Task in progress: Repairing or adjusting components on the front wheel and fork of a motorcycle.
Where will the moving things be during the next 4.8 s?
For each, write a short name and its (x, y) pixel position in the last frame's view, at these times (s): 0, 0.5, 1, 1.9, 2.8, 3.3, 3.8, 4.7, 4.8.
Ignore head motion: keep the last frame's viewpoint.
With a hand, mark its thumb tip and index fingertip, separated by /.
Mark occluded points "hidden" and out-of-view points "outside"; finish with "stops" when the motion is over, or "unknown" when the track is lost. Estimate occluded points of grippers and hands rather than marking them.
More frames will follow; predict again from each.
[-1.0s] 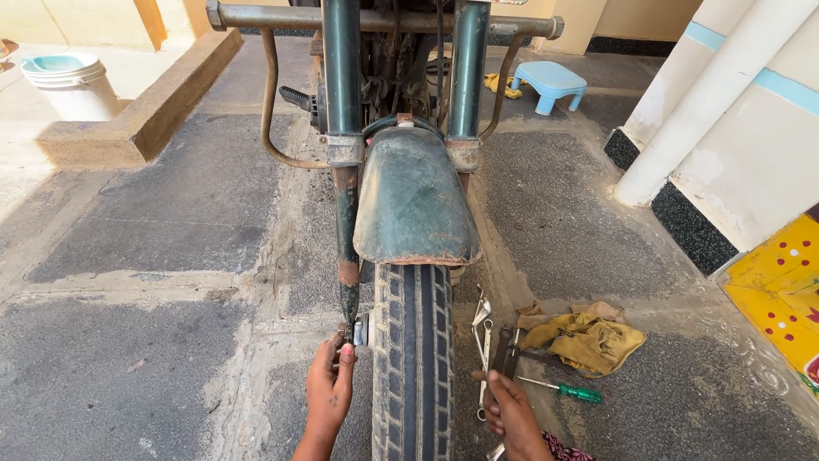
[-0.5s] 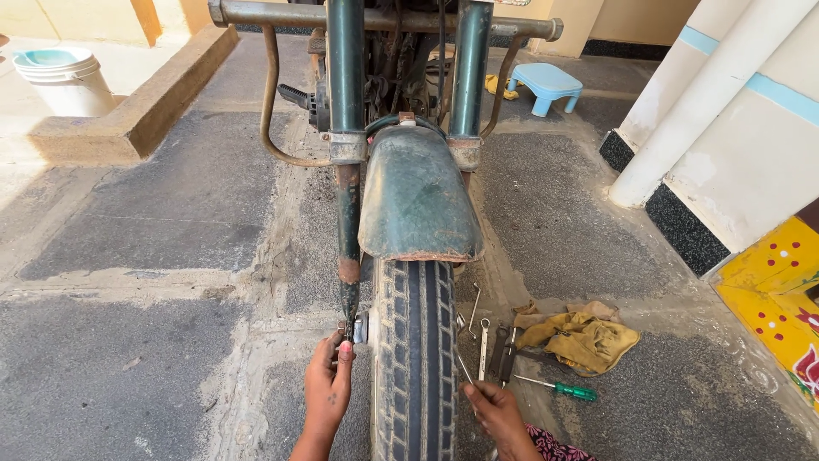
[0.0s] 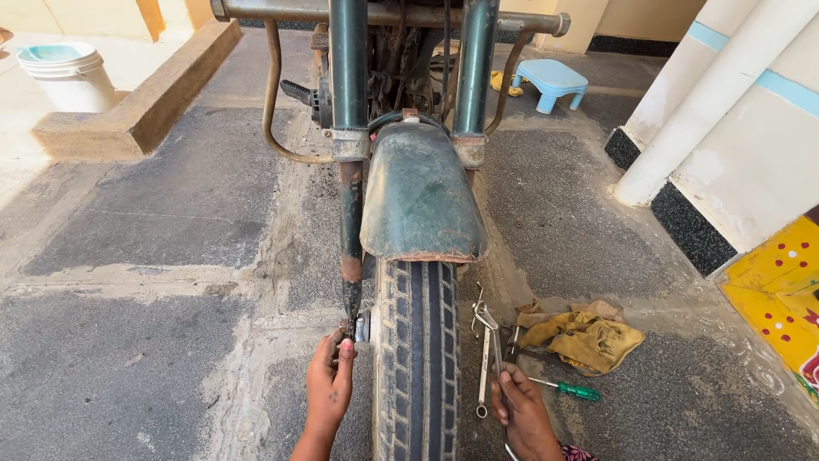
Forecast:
large silver offset ring spanner: (500, 380) (489, 386) (486, 385) (484, 383) (485, 390) (522, 384) (521, 367) (530, 342) (533, 353)
left hand: (349, 341)/(348, 332) (346, 340)/(348, 332) (350, 340)/(350, 334) (333, 334)/(347, 334) (341, 331)/(344, 319) stops
right hand: (504, 372)/(492, 367) (491, 374)/(475, 364) (487, 375)/(473, 365) (485, 380)/(472, 368) (484, 378)/(471, 370) (526, 370)/(514, 358) (515, 375)/(509, 368) (525, 368)/(532, 342) (529, 364)/(521, 346)

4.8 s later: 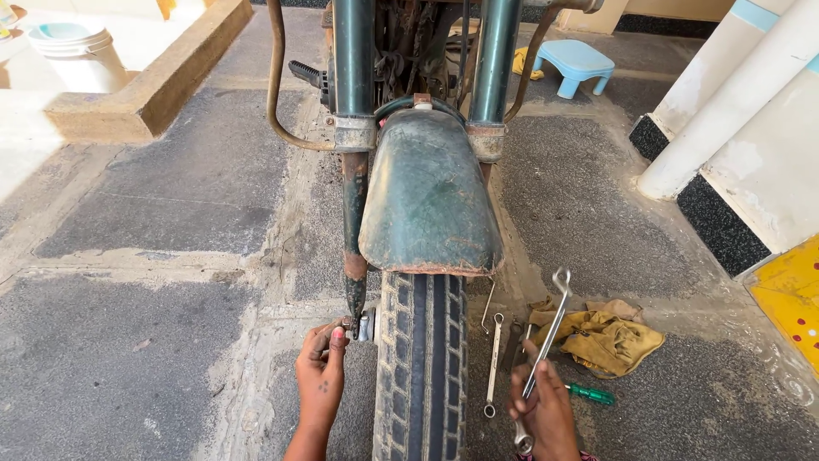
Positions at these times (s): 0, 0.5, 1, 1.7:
large silver offset ring spanner: (541, 355) (517, 367) (494, 386) (486, 385)
right hand: (537, 366)/(528, 346) (519, 371)/(507, 371) (499, 365)/(489, 396) (489, 357)/(483, 392)

